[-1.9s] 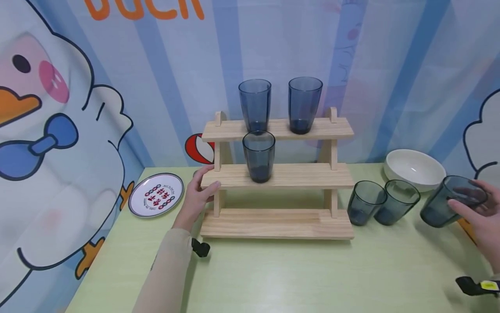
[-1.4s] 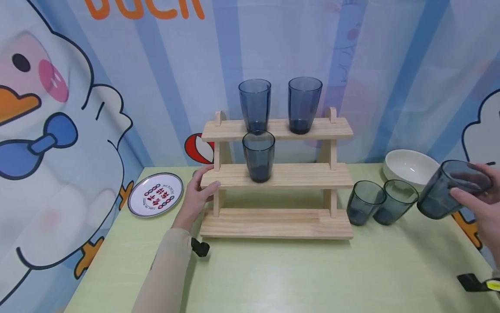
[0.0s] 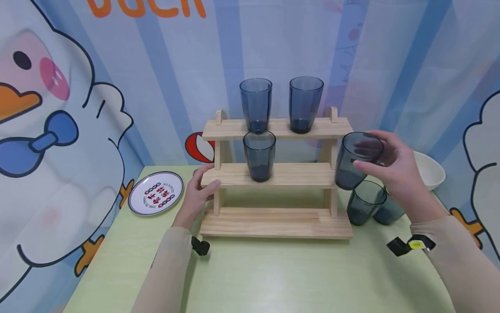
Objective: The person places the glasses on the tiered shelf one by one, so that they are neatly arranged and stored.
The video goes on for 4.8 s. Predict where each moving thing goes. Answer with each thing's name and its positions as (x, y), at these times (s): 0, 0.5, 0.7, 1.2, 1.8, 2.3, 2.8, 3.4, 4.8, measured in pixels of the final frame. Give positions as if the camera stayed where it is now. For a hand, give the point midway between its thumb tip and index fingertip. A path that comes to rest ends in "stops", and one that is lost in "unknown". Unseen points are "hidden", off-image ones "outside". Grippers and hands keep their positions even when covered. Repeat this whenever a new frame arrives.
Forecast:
dark blue-grey drinking glass: (357, 160) (331, 158) (324, 158) (311, 157) (305, 155) stops
right hand: (350, 147) (325, 145) (319, 146) (308, 143) (302, 141) (302, 141) (303, 142) (330, 147) (394, 184)

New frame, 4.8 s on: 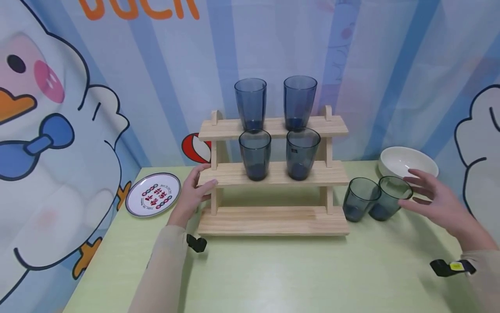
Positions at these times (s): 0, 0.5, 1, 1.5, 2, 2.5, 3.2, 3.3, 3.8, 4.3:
dark blue-grey drinking glass: (390, 198) (390, 198) (390, 197) (391, 198) (402, 202) (421, 195) (379, 192) (372, 193) (333, 198) (299, 204)
right hand: (389, 181) (383, 187) (379, 186) (381, 187) (392, 187) (413, 183) (372, 181) (364, 182) (327, 188) (295, 194)

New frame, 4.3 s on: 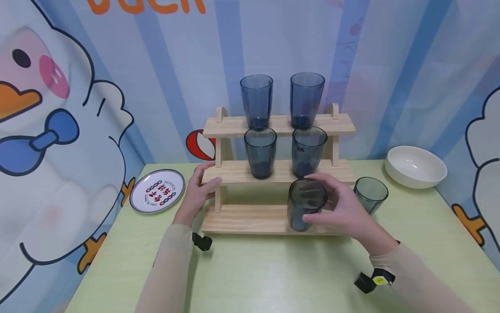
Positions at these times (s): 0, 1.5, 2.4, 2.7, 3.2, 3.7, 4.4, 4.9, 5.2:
dark blue-grey drinking glass: (305, 204) (264, 204) stops
right hand: (300, 193) (260, 195) (259, 195) (261, 193) (287, 195) (327, 194) (364, 181) (359, 185) (357, 187)

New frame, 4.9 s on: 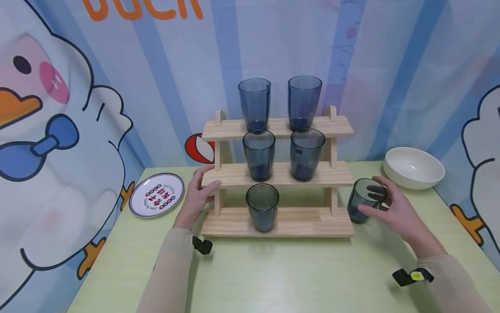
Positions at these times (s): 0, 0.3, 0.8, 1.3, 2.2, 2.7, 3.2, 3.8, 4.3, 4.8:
dark blue-grey drinking glass: (366, 200) (366, 200) (366, 200) (372, 204) (380, 202) (357, 203) (335, 203) (317, 205) (312, 206) (311, 206)
right hand: (358, 186) (355, 188) (355, 188) (361, 191) (368, 190) (347, 192) (327, 192) (309, 194) (305, 194) (303, 194)

